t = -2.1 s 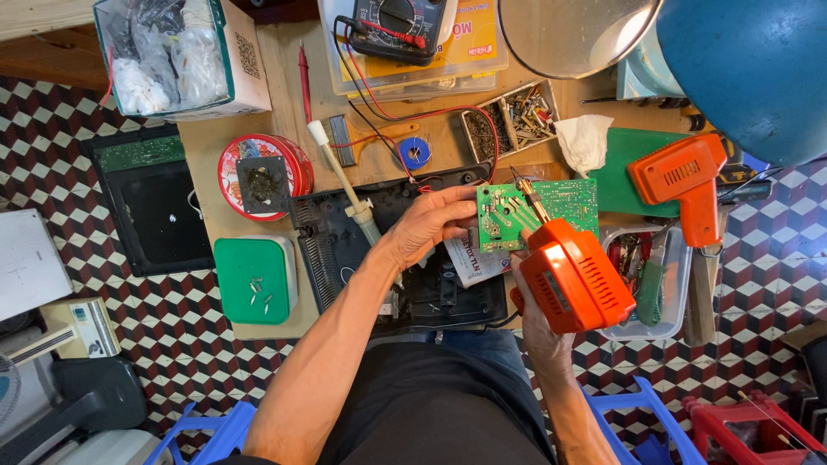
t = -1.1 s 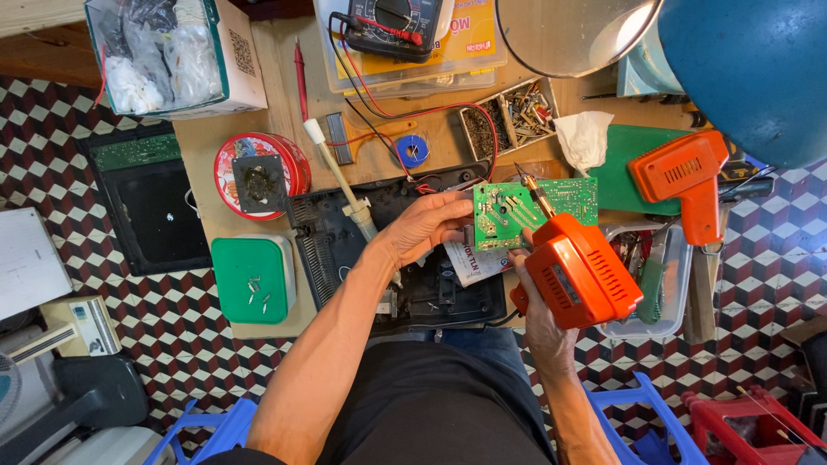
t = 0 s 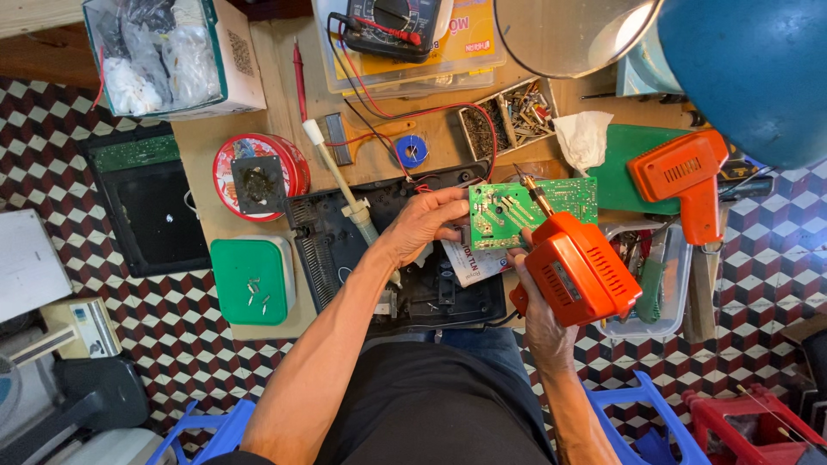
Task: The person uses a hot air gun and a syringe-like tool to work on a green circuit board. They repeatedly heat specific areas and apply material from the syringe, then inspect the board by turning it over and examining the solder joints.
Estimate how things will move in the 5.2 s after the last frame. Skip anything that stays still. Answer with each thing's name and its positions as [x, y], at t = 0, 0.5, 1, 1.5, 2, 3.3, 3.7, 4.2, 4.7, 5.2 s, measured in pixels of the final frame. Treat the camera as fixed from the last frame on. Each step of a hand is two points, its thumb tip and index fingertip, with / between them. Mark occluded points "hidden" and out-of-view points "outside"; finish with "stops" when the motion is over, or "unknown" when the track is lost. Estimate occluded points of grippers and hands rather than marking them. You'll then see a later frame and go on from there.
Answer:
green circuit board: [532, 211] [537, 202] [546, 198] [593, 220] [612, 225] [600, 226] [604, 221] [604, 224] [605, 226] [598, 220]
orange soldering gun: [578, 269] [671, 319] [692, 298] [776, 335] stops
left hand: [460, 204]/[473, 197] [468, 186]/[484, 182] [502, 212]/[488, 179] [587, 237]/[562, 191] [612, 202]/[618, 175] [591, 210]/[590, 176] [582, 202]/[578, 167] [579, 198]/[578, 169] [578, 199]/[580, 165] [565, 193]/[570, 167]
right hand: [525, 278]/[509, 258] [641, 327]/[687, 336] [656, 311]/[713, 307] [571, 259]/[601, 155] [580, 293]/[616, 161] [565, 281]/[607, 160] [567, 275]/[606, 159] [568, 281]/[607, 161] [568, 287]/[607, 159] [558, 280]/[598, 157]

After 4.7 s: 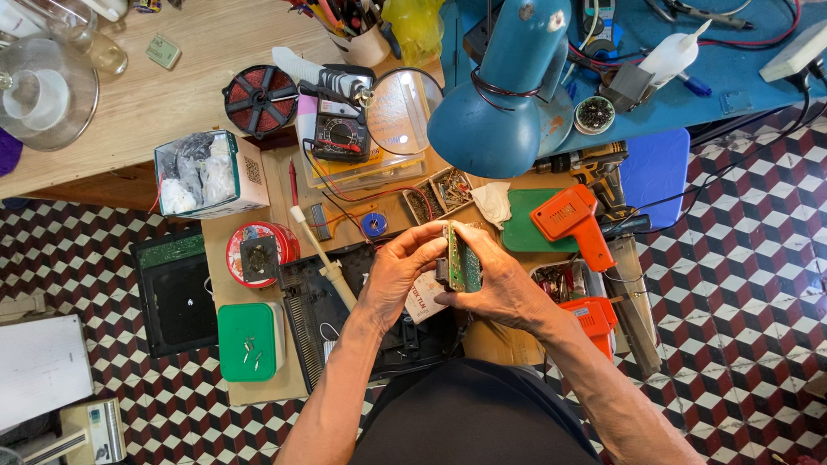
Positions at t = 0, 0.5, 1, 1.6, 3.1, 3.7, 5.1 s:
green circuit board: [461, 262] [458, 259] [459, 258] [456, 278] [427, 238] [429, 223] [433, 226]
left hand: [437, 245]/[446, 228] [430, 242]/[440, 230] [419, 260]/[441, 241] [436, 276]/[432, 242] [452, 269]/[425, 186] [445, 246]/[424, 176] [446, 253]/[434, 182]
right hand: [442, 304]/[451, 221] [437, 301]/[451, 221] [429, 270]/[471, 207] [424, 236]/[440, 238] [501, 217]/[475, 217] [484, 219]/[464, 207] [491, 219]/[475, 215]

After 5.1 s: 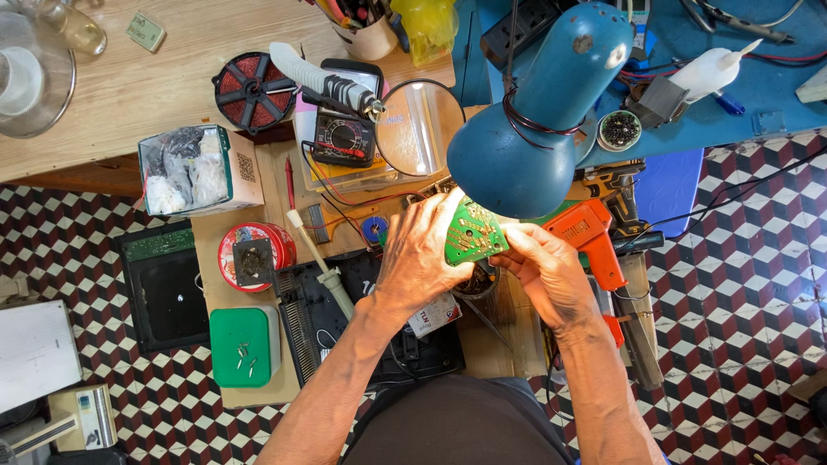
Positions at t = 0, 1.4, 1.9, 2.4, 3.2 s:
left hand: [465, 266]/[455, 190] [473, 268]/[455, 186] [487, 268]/[466, 206] [476, 266]/[464, 236] [480, 265]/[464, 226]

